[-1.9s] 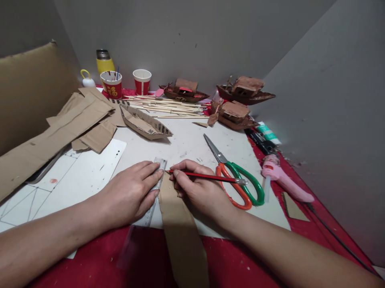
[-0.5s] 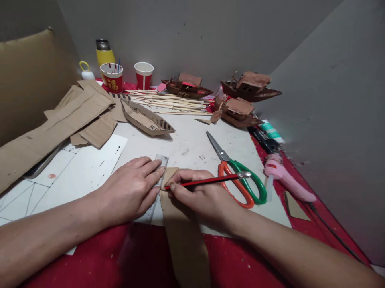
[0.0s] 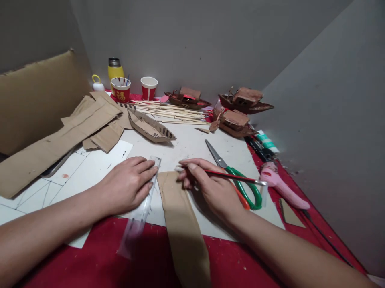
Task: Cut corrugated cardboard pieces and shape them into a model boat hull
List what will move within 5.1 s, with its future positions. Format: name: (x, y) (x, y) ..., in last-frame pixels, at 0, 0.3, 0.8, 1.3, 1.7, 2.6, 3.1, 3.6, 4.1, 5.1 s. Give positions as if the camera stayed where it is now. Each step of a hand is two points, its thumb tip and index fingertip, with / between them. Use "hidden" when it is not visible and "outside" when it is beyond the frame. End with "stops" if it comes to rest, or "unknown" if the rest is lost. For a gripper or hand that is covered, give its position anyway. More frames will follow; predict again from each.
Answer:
pointed corrugated cardboard strip: (183, 228) (183, 228) (182, 260) (198, 273) (171, 284) (104, 220) hidden hidden hidden hidden
red pencil: (221, 175) (200, 181) (189, 197) (272, 193) (289, 196) (163, 187) (163, 187) hidden hidden hidden
clear plastic ruler: (142, 205) (139, 210) (137, 233) outside stops
orange and green scissors: (229, 171) (229, 171) (229, 171) (229, 171) (229, 171) (229, 171) (218, 167) (258, 192) (224, 211) (230, 210)
left hand: (152, 182)/(160, 170) (148, 176)/(156, 167) (158, 192)/(164, 172) (188, 209)/(181, 189) (187, 205)/(186, 192) (118, 158)/(115, 145) (131, 183)/(128, 161) (119, 193)/(121, 148) unknown
right hand: (187, 164)/(179, 166) (179, 173)/(175, 165) (175, 200)/(168, 181) (216, 172)/(207, 152) (226, 166)/(207, 155) (207, 168)/(200, 158) (238, 191)/(227, 165) (247, 223)/(241, 207) outside/(222, 243) (290, 278)/(236, 246)

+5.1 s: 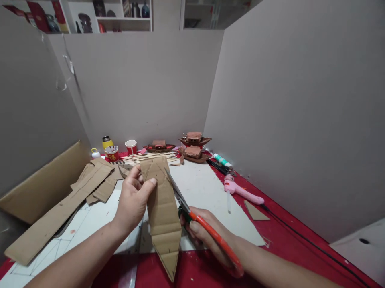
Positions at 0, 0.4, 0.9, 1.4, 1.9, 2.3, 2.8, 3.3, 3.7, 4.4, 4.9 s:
pointed corrugated cardboard strip: (163, 213) (160, 218) (160, 220) (168, 228) (169, 230) (168, 230) (172, 235) (173, 236) (172, 234) (177, 238) (153, 250)
orange and green scissors: (191, 216) (184, 216) (182, 218) (187, 222) (186, 224) (183, 225) (185, 222) (185, 222) (185, 222) (187, 221) (194, 207)
left hand: (158, 177)/(154, 165) (158, 175)/(158, 171) (157, 176)/(157, 171) (164, 184)/(164, 180) (164, 185)/(164, 183) (158, 179)/(160, 178) (167, 186)/(168, 191) (167, 186)/(168, 192) (163, 184)/(168, 186) (168, 185)/(175, 187) (176, 194)/(177, 205)
right hand: (190, 224)/(191, 235) (185, 227)/(191, 240) (183, 226)/(192, 242) (183, 234)/(184, 235) (188, 229)/(194, 247) (188, 232)/(192, 248) (184, 239)/(179, 234) (188, 234)/(189, 247) (187, 232)/(191, 246) (189, 224)/(191, 249) (196, 205)/(198, 223)

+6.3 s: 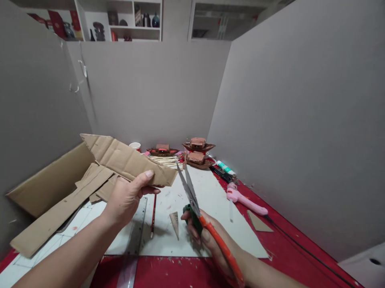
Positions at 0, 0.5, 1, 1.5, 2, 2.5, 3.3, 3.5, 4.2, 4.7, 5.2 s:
pointed corrugated cardboard strip: (126, 161) (132, 165) (133, 166) (133, 166) (133, 167) (141, 171) (148, 180) (149, 179) (169, 196) (175, 201) (180, 213)
orange and green scissors: (198, 215) (191, 225) (194, 227) (192, 226) (193, 226) (195, 226) (192, 224) (199, 214) (209, 213) (209, 209) (210, 208)
left hand: (154, 172)/(156, 169) (162, 177)/(164, 175) (163, 178)/(165, 175) (164, 179)/(167, 178) (165, 181)/(168, 180) (171, 187)/(173, 186) (168, 186)/(166, 175) (168, 186)/(167, 174) (187, 208)/(188, 206) (181, 201)/(179, 201) (177, 200)/(173, 206)
right hand: (199, 229)/(184, 223) (187, 240)/(179, 230) (188, 236)/(180, 234) (193, 236)/(186, 242) (191, 233)/(192, 245) (191, 231)/(196, 247) (187, 228)/(197, 248) (192, 215)/(197, 233) (191, 221)/(189, 218) (191, 218)/(192, 217) (191, 218)/(192, 218)

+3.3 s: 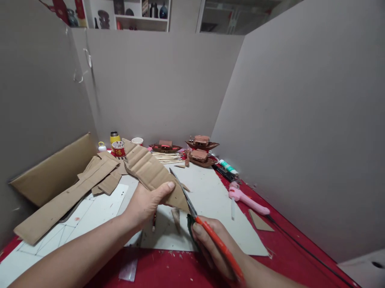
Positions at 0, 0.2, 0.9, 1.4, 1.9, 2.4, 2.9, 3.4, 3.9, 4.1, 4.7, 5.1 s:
pointed corrugated cardboard strip: (153, 174) (154, 173) (173, 191) (179, 196) (184, 208) (168, 182) (178, 197) (194, 226) (193, 222) (194, 227) (199, 214) (188, 207)
orange and green scissors: (197, 219) (203, 210) (214, 209) (215, 205) (216, 204) (200, 195) (204, 199) (212, 198) stops
left hand: (174, 181)/(171, 170) (174, 181)/(172, 169) (193, 204)/(192, 202) (187, 196)/(183, 196) (182, 195)/(178, 201) (168, 176)/(163, 177) (180, 198)/(173, 195) (195, 224)/(195, 214) (191, 213)/(193, 203) (194, 209)/(199, 209) (192, 204)/(208, 219) (186, 194)/(197, 213)
right hand: (191, 223)/(200, 242) (197, 211)/(199, 229) (195, 217)/(193, 214) (195, 213)/(195, 212) (195, 214)/(195, 214) (194, 200)/(205, 208) (203, 197)/(208, 195) (195, 218)/(187, 215) unknown

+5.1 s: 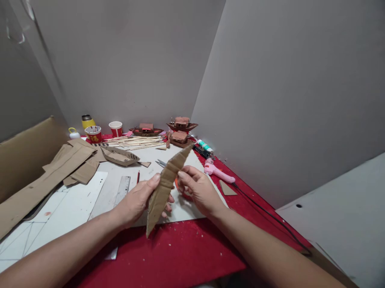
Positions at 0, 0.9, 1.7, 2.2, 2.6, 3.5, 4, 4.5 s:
pointed corrugated cardboard strip: (164, 186) (164, 166) (163, 169) (149, 180) (145, 180) (146, 185) stops
left hand: (161, 174)/(173, 190) (163, 174)/(161, 173) (160, 172)/(157, 174) (155, 168)/(160, 162) (147, 170)/(149, 159) (148, 177)/(154, 176) stops
right hand: (178, 174)/(178, 179) (168, 193)/(166, 189) (175, 191)/(170, 190) (167, 203)/(166, 211) (168, 226)/(163, 222) (165, 222)/(163, 224) stops

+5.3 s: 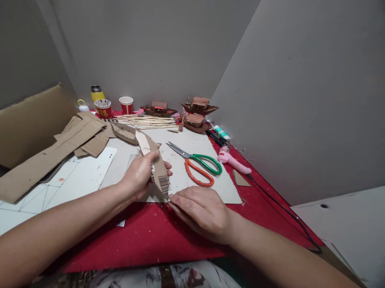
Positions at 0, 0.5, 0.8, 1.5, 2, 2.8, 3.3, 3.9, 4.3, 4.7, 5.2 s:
pointed corrugated cardboard strip: (156, 166) (155, 165) (155, 166) (161, 167) (166, 175) (166, 175) (166, 179) (162, 172) (161, 168) stops
curled brown paper scrap: hidden hidden hidden hidden hidden hidden (182, 179) (217, 180) (161, 243) stops
left hand: (159, 154)/(162, 154) (159, 155)/(162, 156) (160, 155)/(162, 156) (167, 161)/(171, 167) (173, 168)/(175, 174) (174, 167)/(175, 173) (172, 162)/(181, 170) (163, 148)/(176, 158) (160, 146)/(171, 151) (160, 148)/(167, 154) (161, 147)/(166, 156)
right hand: (174, 204)/(169, 202) (173, 204)/(168, 203) (173, 203)/(168, 203) (171, 209)/(174, 209) (178, 192)/(178, 197) (175, 200)/(174, 207) (196, 171)/(195, 177) (222, 168)/(220, 172) (179, 210)/(174, 212) (174, 211)/(170, 211) (173, 212)/(170, 210)

